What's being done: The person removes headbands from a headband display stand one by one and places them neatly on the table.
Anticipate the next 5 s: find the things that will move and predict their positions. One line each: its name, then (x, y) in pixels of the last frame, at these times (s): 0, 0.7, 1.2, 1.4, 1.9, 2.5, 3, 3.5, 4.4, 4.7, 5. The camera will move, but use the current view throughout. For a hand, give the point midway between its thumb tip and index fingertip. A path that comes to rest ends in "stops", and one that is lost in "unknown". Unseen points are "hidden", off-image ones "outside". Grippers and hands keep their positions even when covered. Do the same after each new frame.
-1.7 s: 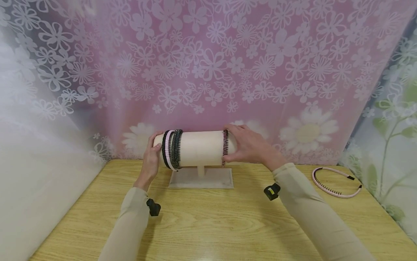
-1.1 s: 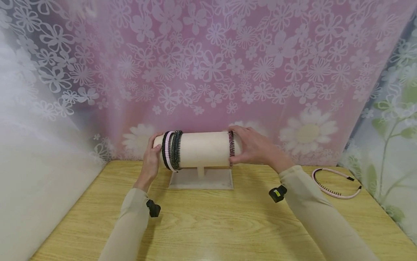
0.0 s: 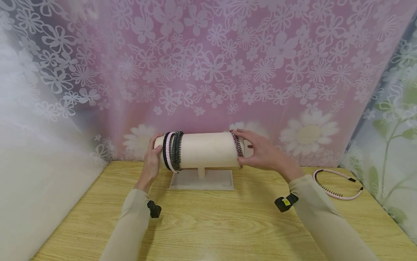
black toothed headband with pink beads: (238, 147) (240, 146) (241, 146) (241, 146) (244, 144) (253, 146) (264, 151) (272, 157) (283, 169) (283, 171) (284, 173)
right hand: (239, 145) (245, 150) (247, 151) (248, 150) (250, 149) (260, 153) (270, 159) (279, 166) (287, 178) (288, 180) (288, 182)

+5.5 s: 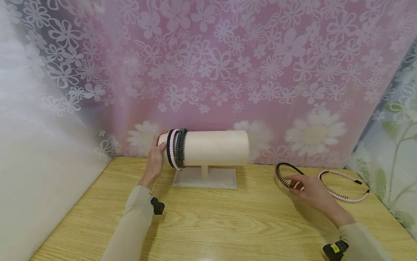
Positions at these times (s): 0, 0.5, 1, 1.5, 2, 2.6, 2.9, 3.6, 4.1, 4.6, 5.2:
right hand: (290, 185) (292, 188) (292, 189) (291, 189) (290, 177) (283, 161) (277, 154) (256, 145) (236, 143) (225, 140) (214, 139)

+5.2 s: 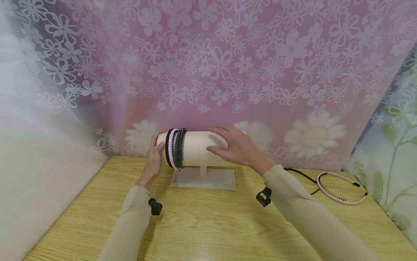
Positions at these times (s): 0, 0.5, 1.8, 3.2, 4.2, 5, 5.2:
dark green-black toothed headband: (182, 148) (182, 148) (181, 148) (183, 148) (188, 148) (193, 148) (195, 148)
right hand: (214, 139) (203, 136) (186, 137) (187, 138) (189, 138) (195, 140) (197, 139)

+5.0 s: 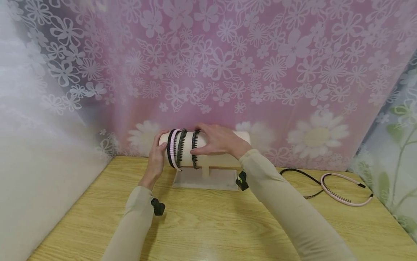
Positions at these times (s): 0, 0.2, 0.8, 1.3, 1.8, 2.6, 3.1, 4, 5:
dark green-black toothed headband: (195, 149) (197, 149) (202, 149) (205, 149) (209, 148) (214, 149) (219, 149) (227, 149) (234, 149)
right hand: (197, 140) (199, 140) (204, 139) (207, 139) (210, 139) (216, 139) (221, 139) (228, 139) (234, 140)

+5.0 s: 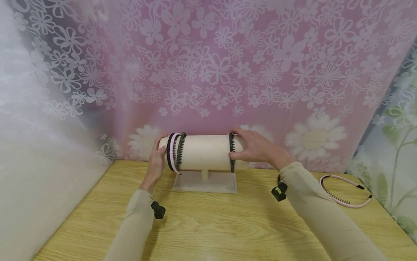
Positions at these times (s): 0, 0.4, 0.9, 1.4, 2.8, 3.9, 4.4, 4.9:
dark green-black toothed headband: (232, 152) (236, 151) (242, 152) (245, 152) (244, 149) (251, 149) (259, 152) (264, 159)
right hand: (233, 143) (236, 143) (242, 143) (244, 143) (253, 161) (259, 163) (266, 169) (273, 177)

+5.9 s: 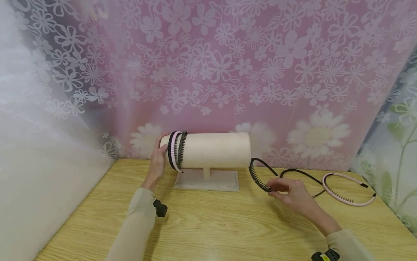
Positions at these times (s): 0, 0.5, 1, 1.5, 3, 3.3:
dark green-black toothed headband: (263, 175) (260, 177) (257, 180) stops
right hand: (271, 190) (269, 191) (265, 193) (263, 194) (272, 157) (263, 151)

